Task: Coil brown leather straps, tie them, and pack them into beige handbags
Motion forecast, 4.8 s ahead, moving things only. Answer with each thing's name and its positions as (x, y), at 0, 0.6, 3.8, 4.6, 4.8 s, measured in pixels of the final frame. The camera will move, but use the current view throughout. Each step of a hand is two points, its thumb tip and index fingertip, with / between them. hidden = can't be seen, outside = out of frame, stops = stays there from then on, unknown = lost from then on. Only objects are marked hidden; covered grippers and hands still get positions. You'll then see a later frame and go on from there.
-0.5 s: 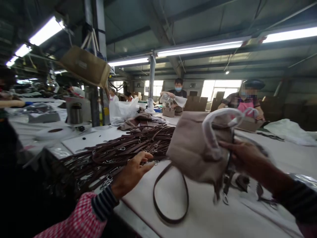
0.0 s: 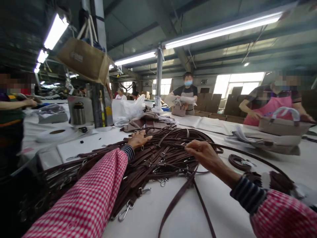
right hand: (187, 150)/(186, 153) (142, 133)/(141, 125) unknown

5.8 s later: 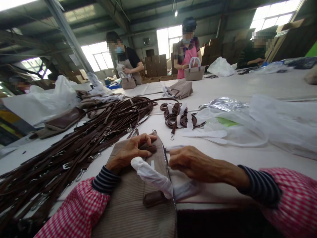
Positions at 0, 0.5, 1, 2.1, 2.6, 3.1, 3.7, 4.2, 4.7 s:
beige handbag with wrapped handles: (139, 192) (136, 205) (137, 216) (138, 212) (140, 212) (156, 196) (142, 200) (139, 190) (142, 193)
left hand: (151, 154)/(149, 148) (173, 207)/(173, 203) (155, 175)/(167, 162) (160, 175)/(173, 171) (167, 171)/(157, 169) (183, 149)/(172, 154) (163, 171)/(153, 175) (149, 164)/(148, 168) (153, 145)/(153, 147)
right hand: (174, 163)/(180, 170) (173, 178)/(179, 184) (177, 187)/(182, 195) (179, 174)/(167, 174) (177, 174)/(164, 168) (176, 170)/(171, 164) (173, 171)/(166, 163) (165, 152)/(164, 153) (155, 143)/(157, 145)

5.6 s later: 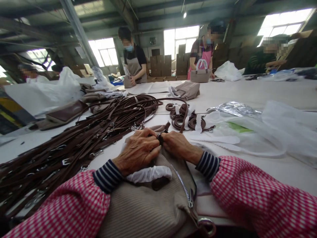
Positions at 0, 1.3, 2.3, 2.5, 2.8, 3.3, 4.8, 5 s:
beige handbag with wrapped handles: (149, 192) (142, 181) (142, 180) (142, 185) (141, 190) (142, 188) (138, 200) (140, 199)
coiled brown strap with white tie: (198, 123) (198, 123) (193, 118) (203, 117) (184, 142) (187, 143) (184, 145) (185, 145)
left hand: (161, 148)/(156, 152) (162, 171)/(158, 165) (165, 168)/(155, 165) stops
right hand: (164, 142)/(164, 143) (217, 140)/(217, 143) (197, 124)/(202, 124) (197, 123)/(209, 124) (176, 142)/(190, 145) (222, 155)/(223, 158) (181, 167)/(186, 167) (184, 166)/(187, 160)

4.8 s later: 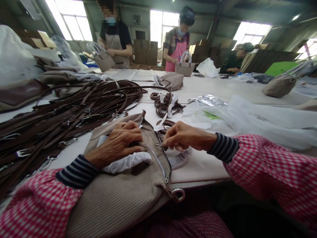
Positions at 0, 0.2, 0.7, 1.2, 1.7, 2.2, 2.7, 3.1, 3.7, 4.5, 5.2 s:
beige handbag with wrapped handles: (121, 180) (123, 179) (124, 173) (122, 173) (120, 178) (124, 179) (124, 178) (126, 177) (125, 179) (126, 180) (131, 171)
left hand: (148, 149)/(139, 147) (148, 149)/(140, 147) (148, 149)/(138, 147) (149, 149)/(139, 148) (147, 148)/(140, 147) (148, 149)/(140, 147) (147, 150)/(141, 146) (148, 150)/(142, 146) (147, 150)/(146, 146) (147, 150)/(141, 147) (147, 151)/(141, 149)
right hand: (163, 146)/(168, 147) (166, 146)/(169, 142) (183, 131)/(186, 132) (184, 145)/(187, 152) (184, 147)/(189, 154) (173, 153)/(169, 153) (174, 152)/(169, 151) (161, 143)/(157, 142) (167, 147)/(170, 151) (161, 146)/(164, 149) (153, 142)/(154, 144)

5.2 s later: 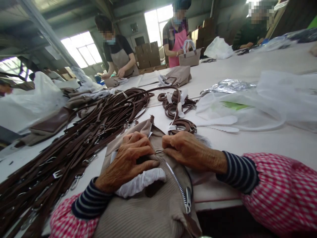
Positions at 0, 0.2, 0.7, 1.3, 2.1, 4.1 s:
beige handbag with wrapped handles: (146, 188) (146, 185) (144, 192) (139, 197) (144, 201) (141, 205)
coiled brown strap with white tie: (183, 128) (183, 127) (181, 129) (178, 130) (179, 131) (175, 132)
left hand: (161, 163)/(154, 160) (162, 164)/(155, 160) (159, 155)/(151, 160) (156, 168)/(151, 162) (156, 160)/(152, 163) (150, 160)/(154, 162)
right hand: (166, 150)/(167, 152) (168, 151)/(169, 153) (167, 155)/(168, 157) (167, 156)/(168, 159) (172, 162)/(174, 164) (160, 160)/(158, 167)

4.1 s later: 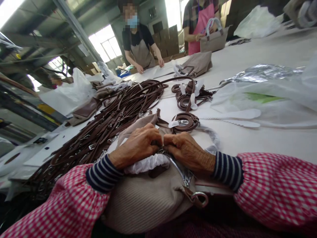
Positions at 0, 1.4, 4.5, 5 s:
beige handbag with wrapped handles: (149, 178) (148, 156) (147, 175) (145, 174)
left hand: (159, 146)/(162, 147) (156, 142)/(157, 145) (158, 146)/(156, 151) unknown
right hand: (168, 147)/(166, 152) (167, 149)/(166, 150) (159, 128)/(155, 122) (158, 131)/(155, 128)

